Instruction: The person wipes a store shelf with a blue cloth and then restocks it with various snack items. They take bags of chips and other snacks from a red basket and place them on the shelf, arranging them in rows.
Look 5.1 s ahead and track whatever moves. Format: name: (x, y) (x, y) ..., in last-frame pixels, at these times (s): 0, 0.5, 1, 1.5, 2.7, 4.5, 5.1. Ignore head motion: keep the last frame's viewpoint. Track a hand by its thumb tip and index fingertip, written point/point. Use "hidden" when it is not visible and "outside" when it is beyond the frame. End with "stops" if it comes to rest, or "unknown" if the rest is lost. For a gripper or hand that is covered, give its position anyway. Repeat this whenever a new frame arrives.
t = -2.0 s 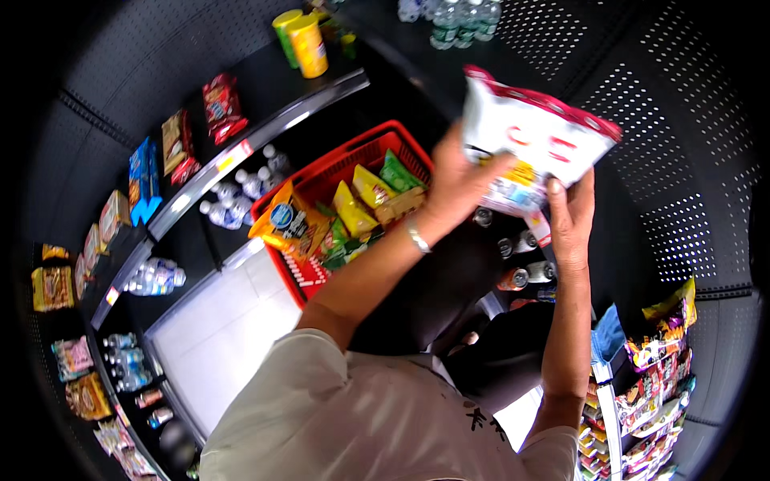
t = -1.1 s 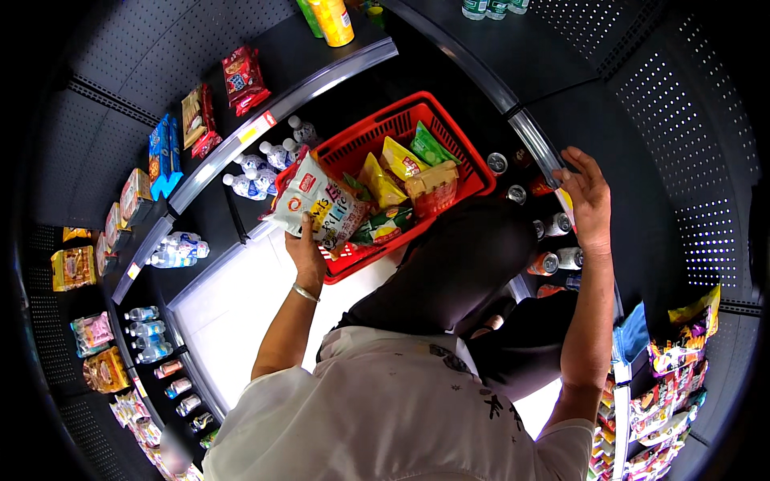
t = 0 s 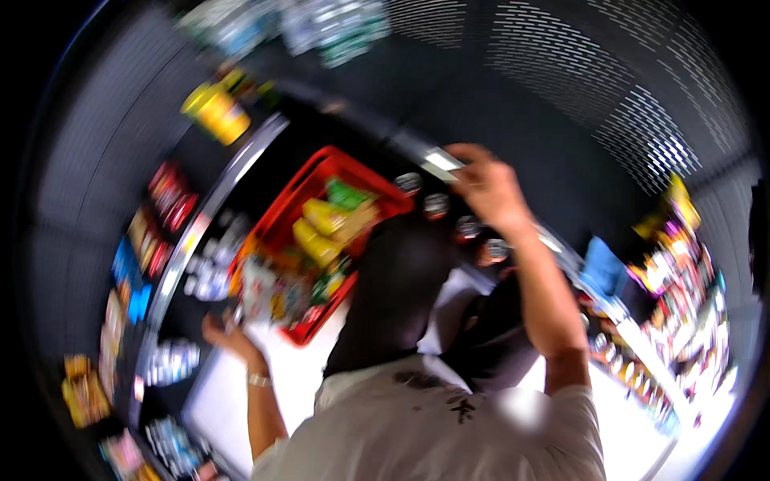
blue cloth: (603, 269) (603, 269) (596, 256) (618, 196) (471, 78) (561, 139) (584, 223)
left hand: (225, 313)/(209, 315) (380, 210)/(385, 191) (554, 274)/(571, 272) (526, 280)/(539, 274) (544, 303)/(560, 296) (524, 281)/(540, 278) (531, 298)/(537, 293)
right hand: (456, 178)/(454, 154) (516, 202)/(524, 178) (566, 255)/(591, 241) (597, 184)/(615, 182) (438, 87)/(453, 71) (537, 142)/(548, 126) (563, 241)/(573, 212)

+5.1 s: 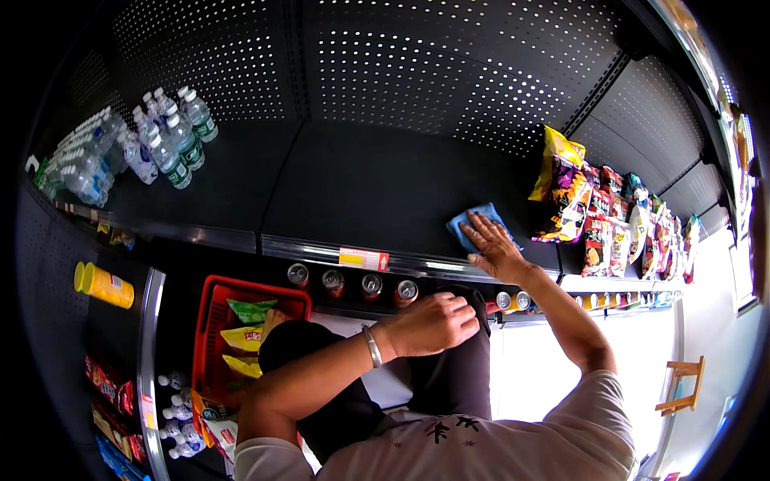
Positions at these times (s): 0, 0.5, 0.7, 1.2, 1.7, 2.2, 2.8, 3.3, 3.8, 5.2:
blue cloth: (480, 228) (324, 217) (270, 204) (334, 134) (465, 159) (353, 140) (242, 139) (200, 204) (281, 130) (455, 153)
left hand: (461, 331)/(465, 325) (475, 360)/(476, 352) (474, 354)/(480, 348) (474, 350)/(491, 337) (465, 351)/(471, 337) (482, 363)/(486, 353) (476, 367)/(487, 357) (476, 376)/(493, 364) (480, 379)/(502, 365) (458, 320)/(466, 291)
right hand: (467, 256)/(465, 224) (329, 256)/(308, 229) (271, 240)/(255, 218) (312, 147)/(316, 128) (443, 162)/(452, 144) (334, 161)/(339, 134) (221, 162)/(226, 141) (194, 235)/(183, 221) (263, 144)/(263, 128) (434, 156)/(440, 141)

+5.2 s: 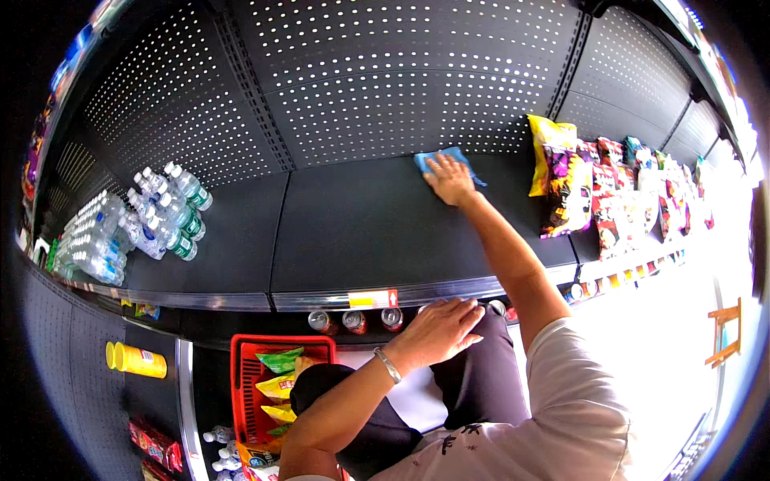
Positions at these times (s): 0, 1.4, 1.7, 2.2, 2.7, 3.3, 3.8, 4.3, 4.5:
blue cloth: (445, 167) (243, 248) (330, 180) (488, 182) (512, 239) (496, 167) (476, 168) (311, 190) (276, 218)
left hand: (477, 339)/(480, 309) (477, 339)/(500, 332) (485, 351)/(496, 334) (480, 352)/(488, 313) (483, 352)/(490, 312) (482, 356)/(488, 313) (505, 380)/(512, 338) (496, 368)/(508, 342) (488, 353)/(498, 332)
right hand: (425, 176)/(428, 158) (250, 273)/(240, 255) (320, 198)/(321, 178) (467, 189)/(471, 170) (497, 257)/(494, 232) (481, 172)/(488, 158) (454, 176)/(461, 156) (300, 212)/(304, 186) (272, 247)/(269, 222)

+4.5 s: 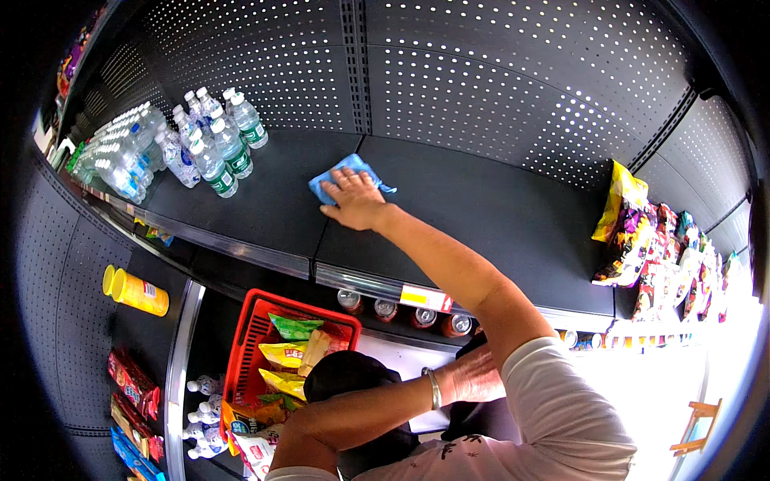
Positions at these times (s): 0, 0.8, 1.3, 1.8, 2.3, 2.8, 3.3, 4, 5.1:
white snack bag with red trim: (259, 451) (259, 451) (259, 451) (259, 451) (259, 451) (259, 451) (259, 451) (275, 447) (399, 435)
blue cloth: (346, 180) (557, 245) (403, 242) (301, 211) (487, 186) (580, 274) (582, 271) (580, 283) (580, 283)
left hand: (522, 382)/(537, 363) (524, 386)/(537, 351) (523, 406)/(541, 373) (517, 397)/(540, 381) (518, 391)/(536, 362) (520, 389)/(536, 357) (521, 425)/(536, 394) (259, 460)/(247, 462) (303, 445)/(289, 390)
right hand: (325, 208)/(328, 180) (534, 252)/(541, 227) (398, 270)/(384, 245) (293, 237)/(284, 216) (460, 193)/(463, 171) (553, 279)/(559, 255) (573, 275)/(575, 257) (474, 259)/(460, 229) (374, 283)/(338, 320)

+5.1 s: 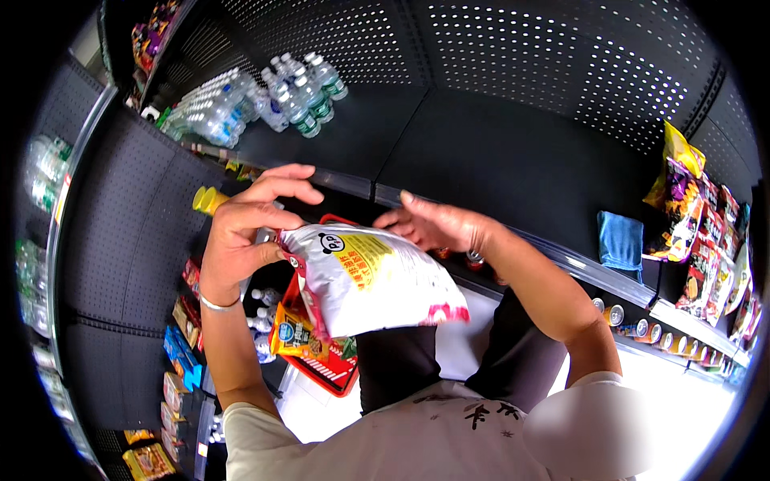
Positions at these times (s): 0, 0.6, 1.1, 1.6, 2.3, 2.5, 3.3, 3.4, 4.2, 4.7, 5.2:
white snack bag with red trim: (371, 279) (398, 162) (372, 184) (458, 129) (481, 114) (490, 98) (439, 102) (432, 97) (411, 73) (414, 77) (398, 76)
left hand: (299, 265)/(305, 226) (330, 181)/(368, 144) (349, 169)/(354, 163) (440, 141)/(435, 142) (484, 130)/(449, 131) (486, 127)/(456, 127) (450, 142)/(411, 112) (462, 149)/(427, 112) (472, 165)/(455, 125) (466, 160)/(448, 124) (402, 124)/(377, 107)
right hand: (406, 190)/(381, 228) (410, 187)/(369, 203) (392, 195)/(394, 182) (466, 148)/(473, 137) (510, 131)/(509, 125) (526, 121)/(520, 120) (463, 126)/(467, 118) (451, 121)/(460, 111) (414, 96)/(441, 80) (420, 102)/(443, 88) (425, 112)/(444, 92)

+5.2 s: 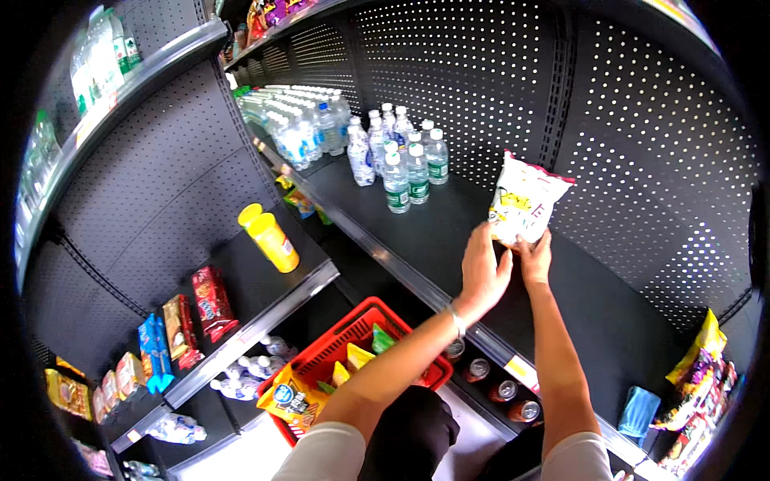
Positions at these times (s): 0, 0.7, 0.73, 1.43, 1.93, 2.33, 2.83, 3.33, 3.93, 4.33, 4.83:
orange chip bag with blue logo: (292, 399) (292, 399) (292, 399) (292, 399) (292, 399) (292, 399) (305, 393) (305, 379) (456, 306) (484, 251) (483, 236)
left hand: (509, 253)/(494, 225) (490, 228)/(490, 209) (488, 227)/(488, 209) (485, 233)/(465, 210) (486, 267)/(468, 249) (366, 345)/(347, 325) (283, 390)/(274, 382) (283, 375)/(281, 374) (438, 263)/(440, 254) (459, 267)/(456, 253) (448, 232)/(453, 229)
right hand: (520, 239)/(543, 225) (524, 241)/(547, 223) (524, 240)/(547, 223) (517, 249)/(547, 231) (530, 288)/(553, 261) (548, 298)/(559, 280) (527, 308)/(527, 288) (496, 334)/(493, 319) (466, 349)/(484, 313) (485, 299)/(505, 277) (485, 288)/(512, 257)

